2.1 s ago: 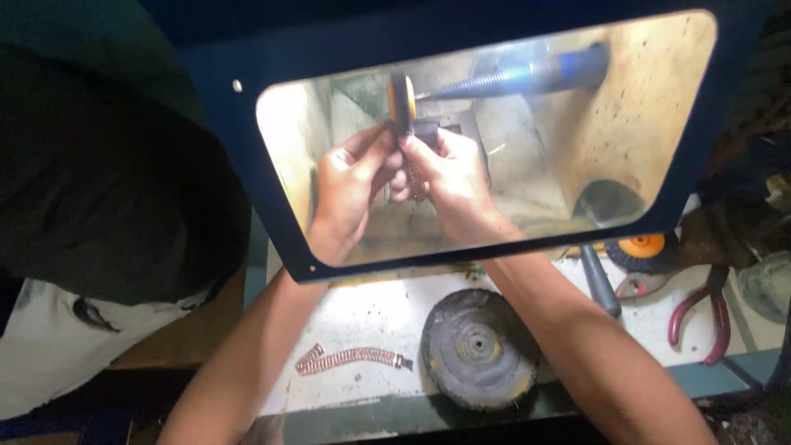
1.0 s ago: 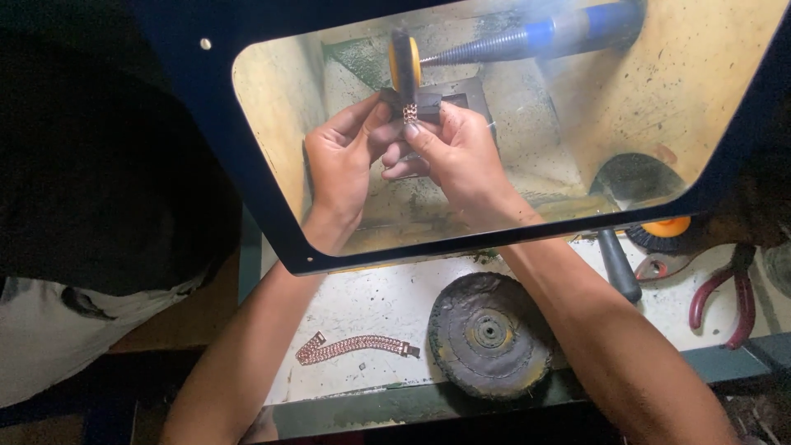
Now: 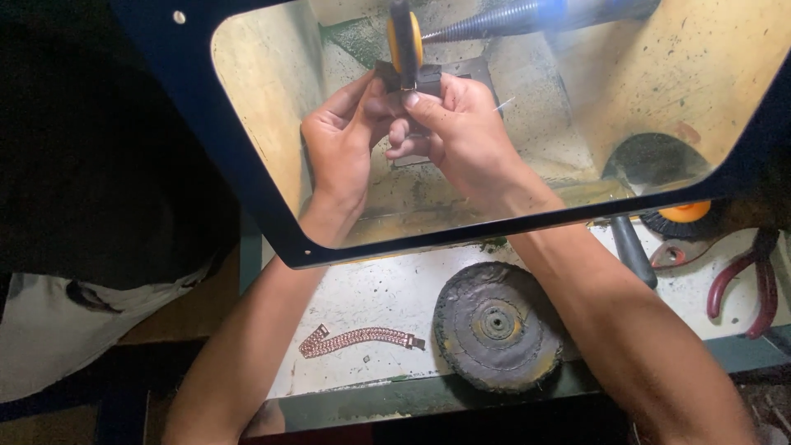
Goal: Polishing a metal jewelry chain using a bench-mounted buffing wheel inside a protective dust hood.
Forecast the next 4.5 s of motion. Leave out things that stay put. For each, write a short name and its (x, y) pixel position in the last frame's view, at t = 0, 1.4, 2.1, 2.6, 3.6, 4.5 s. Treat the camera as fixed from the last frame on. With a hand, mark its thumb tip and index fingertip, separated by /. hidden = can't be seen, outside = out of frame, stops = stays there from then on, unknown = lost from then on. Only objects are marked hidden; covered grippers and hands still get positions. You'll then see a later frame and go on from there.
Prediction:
copper chain bracelet: (409, 90) (411, 94) (406, 115) (392, 118) (362, 148) (407, 128)
dark leather backing pad: (428, 78) (431, 86) (431, 106) (466, 135) (476, 52) (440, 91)
green polishing compound lump: hidden hidden hidden (461, 163) (418, 89) (454, 160)
left hand: (379, 88)/(382, 67) (385, 97)/(386, 76) (407, 131)/(396, 111) (397, 129)/(386, 106) (390, 134)/(394, 116) (390, 113)/(387, 95)
right hand: (400, 98)/(381, 94) (404, 111)/(396, 112) (409, 173)/(404, 133) (466, 174)/(466, 148) (400, 106)/(453, 50) (425, 113)/(409, 98)

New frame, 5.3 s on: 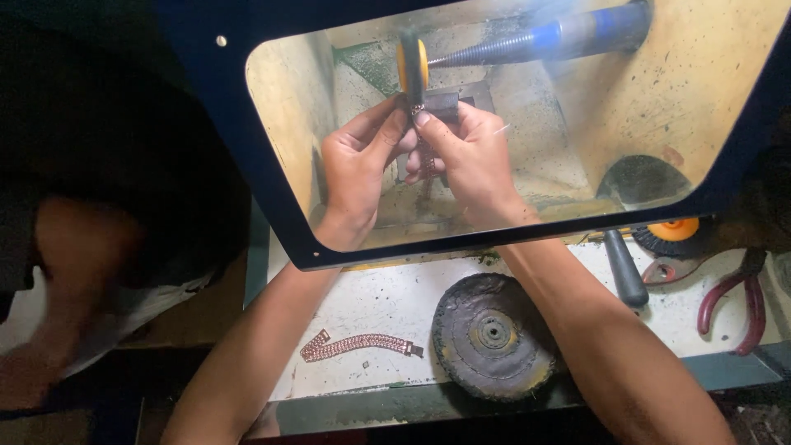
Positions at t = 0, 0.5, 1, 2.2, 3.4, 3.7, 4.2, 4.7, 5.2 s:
copper chain bracelet: (426, 158) (426, 157) (428, 159) (418, 149) (427, 147) (421, 115) stops

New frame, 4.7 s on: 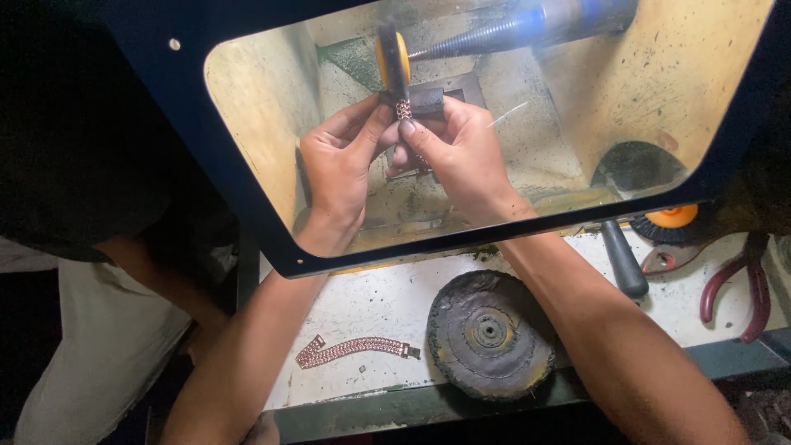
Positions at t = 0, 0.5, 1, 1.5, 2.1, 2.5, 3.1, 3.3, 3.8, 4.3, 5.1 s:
copper chain bracelet: (403, 111) (403, 111) (404, 110) (404, 109) (405, 107) (401, 106) (402, 109) (403, 106) (401, 106) (395, 123) (412, 138)
dark leather backing pad: (426, 101) (426, 101) (426, 100) (426, 98) (427, 98) (425, 98) (424, 98) (425, 98) (424, 97) (421, 126) (429, 117)
left hand: (390, 106)/(383, 93) (387, 105)/(380, 91) (392, 105)/(383, 92) (388, 103)/(382, 91) (388, 105)/(382, 91) (388, 105)/(382, 92) (385, 105)/(382, 95) (387, 107)/(382, 95) (386, 110)/(381, 92) (398, 136)/(376, 110) (406, 134)/(397, 103)
right hand: (392, 120)/(390, 125) (392, 122)/(387, 121) (394, 119)/(388, 120) (397, 113)/(390, 116) (396, 114)/(392, 117) (396, 112)/(390, 116) (400, 119)/(390, 120) (398, 114)/(391, 121) (398, 110)/(396, 123) (393, 145)/(387, 144) (412, 150)/(404, 139)

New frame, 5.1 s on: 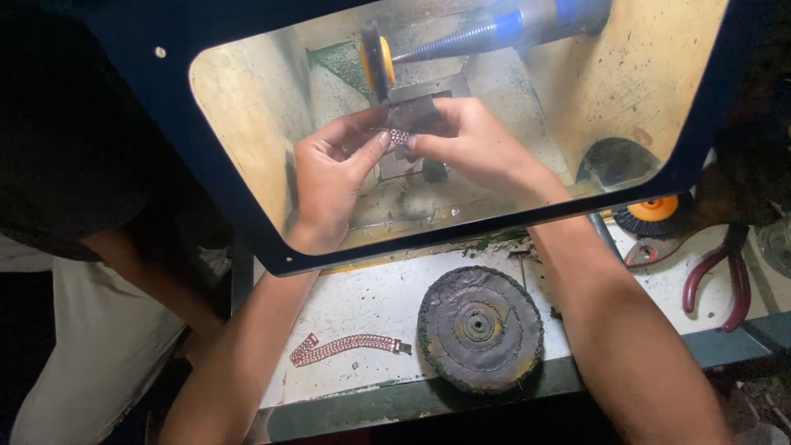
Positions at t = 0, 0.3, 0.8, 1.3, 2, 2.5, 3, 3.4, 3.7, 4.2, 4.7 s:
copper chain bracelet: (398, 137) (397, 126) (397, 104) (398, 98) (382, 108) (383, 124) (396, 105) (420, 124) (416, 127) (380, 128) (396, 109)
dark leather backing pad: (414, 116) (416, 108) (417, 93) (418, 88) (409, 96) (410, 105) (411, 92) (403, 90) (402, 91) (410, 106) (413, 95)
left hand: (392, 133)/(383, 104) (386, 119)/(373, 96) (369, 108)/(361, 95) (366, 106)/(351, 96) (357, 114)/(343, 99) (379, 133)/(365, 108) (373, 114)/(338, 103) (362, 108)/(327, 101) (358, 109)/(325, 104) (384, 138)/(357, 93) (377, 119)/(356, 96)
right hand: (399, 148)/(391, 138) (395, 130)/(405, 144) (402, 106)/(431, 121) (399, 98)/(437, 113) (389, 110)/(412, 126) (392, 126)/(403, 139) (402, 108)/(417, 118) (392, 103)/(408, 115) (389, 107)/(406, 121) (394, 130)/(408, 154) (402, 112)/(403, 120)

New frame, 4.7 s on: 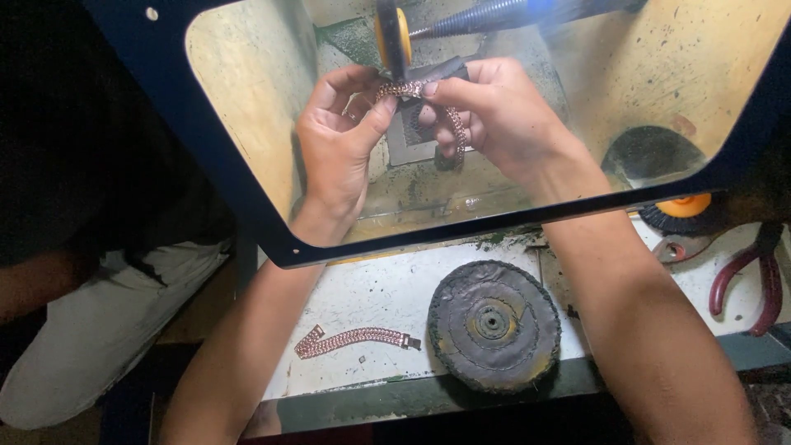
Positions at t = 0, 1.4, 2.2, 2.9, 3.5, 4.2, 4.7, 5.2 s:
copper chain bracelet: (415, 89) (410, 113) (413, 80) (394, 115) (386, 81) (393, 99) (382, 77) (379, 104)
left hand: (394, 99)/(372, 73) (403, 122)/(382, 75) (384, 91)/(348, 61) (402, 123)/(375, 75) (385, 90)/(350, 55) (397, 107)/(368, 69) (383, 88)/(351, 61) (385, 113)/(353, 69)
right hand: (421, 92)/(422, 101) (423, 109)/(413, 120) (418, 88)/(433, 96) (418, 112)/(412, 124) (415, 80)/(439, 94) (412, 93)/(426, 113) (412, 84)/(438, 91) (418, 103)/(443, 120)

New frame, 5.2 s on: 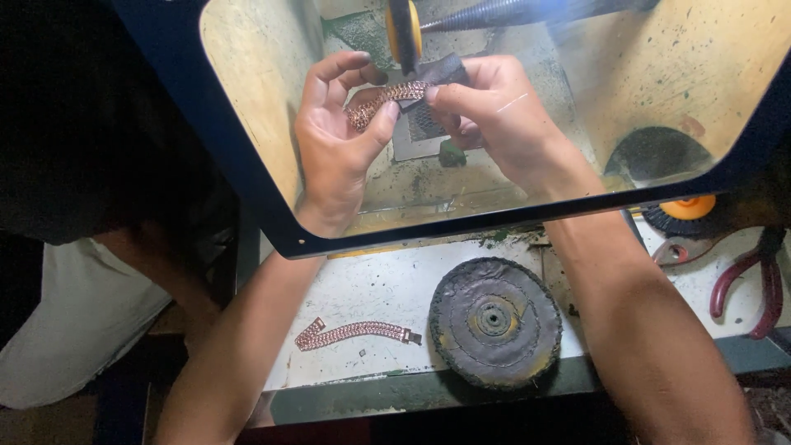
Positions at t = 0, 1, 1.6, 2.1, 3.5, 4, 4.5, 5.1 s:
copper chain bracelet: (388, 95) (386, 74) (382, 113) (379, 83) (367, 88) stops
left hand: (394, 105)/(363, 59) (391, 83)/(359, 43) (411, 111)/(382, 59) (398, 86)/(362, 41) (397, 85)/(358, 40) (390, 79)/(356, 40) stops
right hand: (427, 96)/(451, 114) (420, 74)/(444, 90) (418, 100)/(432, 122) (428, 76)/(440, 91) (423, 72)/(433, 87) stops

